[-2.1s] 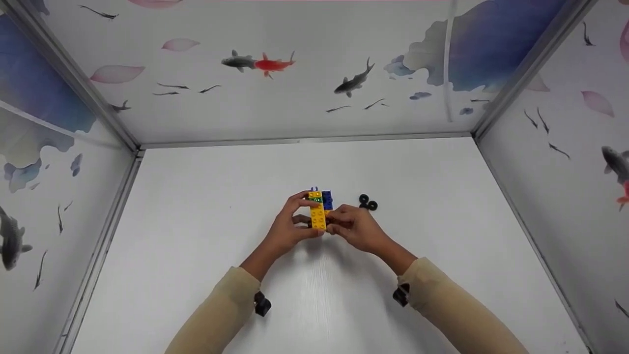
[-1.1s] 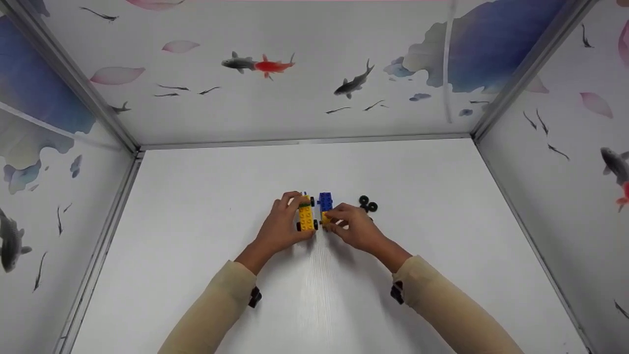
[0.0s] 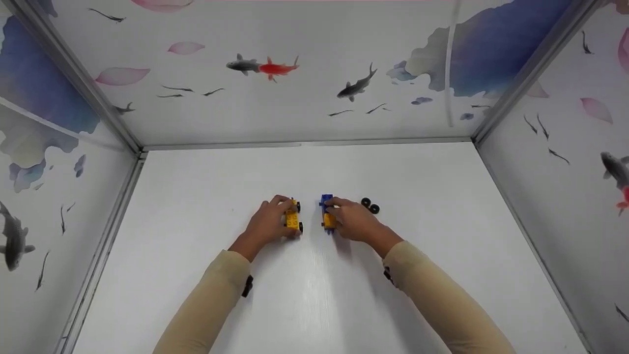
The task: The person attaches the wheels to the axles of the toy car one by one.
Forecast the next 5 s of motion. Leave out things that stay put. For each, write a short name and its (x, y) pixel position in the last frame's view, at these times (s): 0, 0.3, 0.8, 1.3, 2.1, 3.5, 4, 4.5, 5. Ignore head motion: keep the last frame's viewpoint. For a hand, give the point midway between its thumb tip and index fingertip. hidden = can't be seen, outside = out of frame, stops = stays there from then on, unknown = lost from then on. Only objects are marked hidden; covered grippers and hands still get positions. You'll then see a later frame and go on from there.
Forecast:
small black wheel: (374, 208) (374, 208) (374, 208) (374, 208) (374, 208) hidden (375, 209) (379, 209) (356, 201)
left hand: (304, 220) (304, 219) (305, 218) (305, 222) (330, 213) (338, 210) (334, 214) stops
right hand: (335, 217) (334, 219) (335, 220) (335, 220) (333, 222) (367, 206) (379, 214) (382, 211) (358, 204)

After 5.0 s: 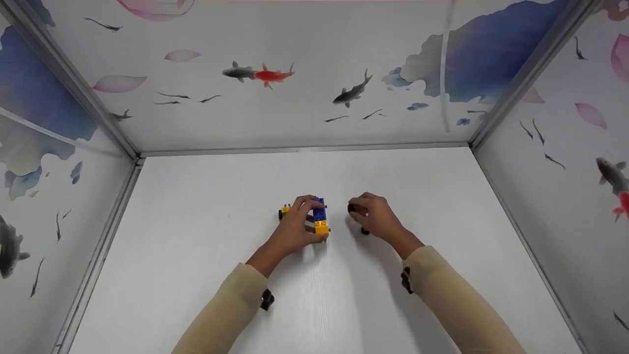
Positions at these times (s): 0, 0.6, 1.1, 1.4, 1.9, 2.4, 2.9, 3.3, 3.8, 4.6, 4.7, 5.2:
small black wheel: (352, 207) (337, 207) (335, 207) (336, 206) (337, 208) (336, 205) (331, 205) stops
small black wheel: hidden hidden hidden hidden hidden hidden hidden hidden (361, 208) (378, 221) (378, 221) (365, 216)
right hand: (354, 210) (338, 209) (336, 209) (337, 208) (337, 209) (337, 208) (342, 210) (358, 216) (372, 217) (380, 223) (379, 222) (368, 220)

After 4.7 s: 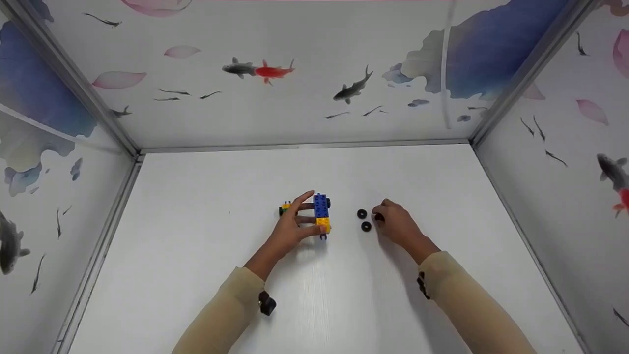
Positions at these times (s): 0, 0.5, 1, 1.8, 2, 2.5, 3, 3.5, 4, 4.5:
small black wheel: (378, 217) (366, 213) (348, 216) (338, 222) (337, 223) (335, 221) (338, 222) (337, 224) (336, 224) (337, 230)
right hand: (379, 219) (368, 217) (348, 221) (338, 226) (337, 226) (336, 224) (336, 227) (337, 227) (336, 227) (336, 198)

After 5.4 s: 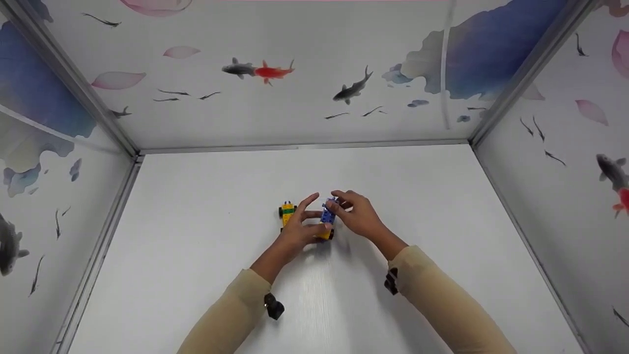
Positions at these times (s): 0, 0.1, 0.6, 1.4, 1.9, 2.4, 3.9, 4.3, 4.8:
small black wheel: hidden hidden hidden (330, 235) (319, 235) (315, 233) hidden hidden hidden
small black wheel: (331, 234) (329, 234) (316, 228) hidden hidden hidden (311, 207) stops
left hand: (330, 209) (328, 208) (322, 203) (322, 199) (316, 195) (326, 203) (326, 209) stops
right hand: (333, 200) (334, 200) (339, 208) (335, 215) (332, 215) (330, 215) (347, 218) (363, 217) (370, 220)

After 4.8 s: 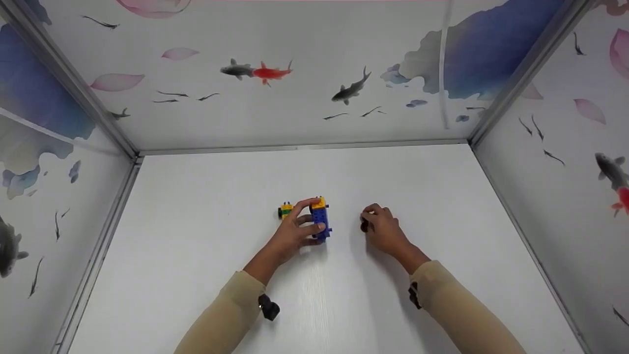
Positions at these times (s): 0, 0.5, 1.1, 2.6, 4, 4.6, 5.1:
small black wheel: (365, 220) (371, 221) (366, 215) (335, 208) stops
right hand: (369, 220) (374, 224) (367, 215) (337, 211) stops

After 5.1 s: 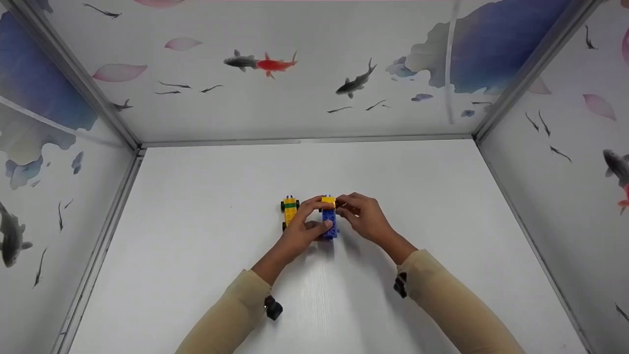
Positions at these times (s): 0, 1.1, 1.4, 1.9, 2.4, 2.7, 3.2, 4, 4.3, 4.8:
small black wheel: (367, 222) (367, 222) (368, 222) (364, 222) (347, 220) (340, 222) (340, 223) (343, 226) stops
right hand: (339, 208) (358, 218) (367, 226) (365, 223) (348, 223) (343, 226) (342, 225) (343, 228) stops

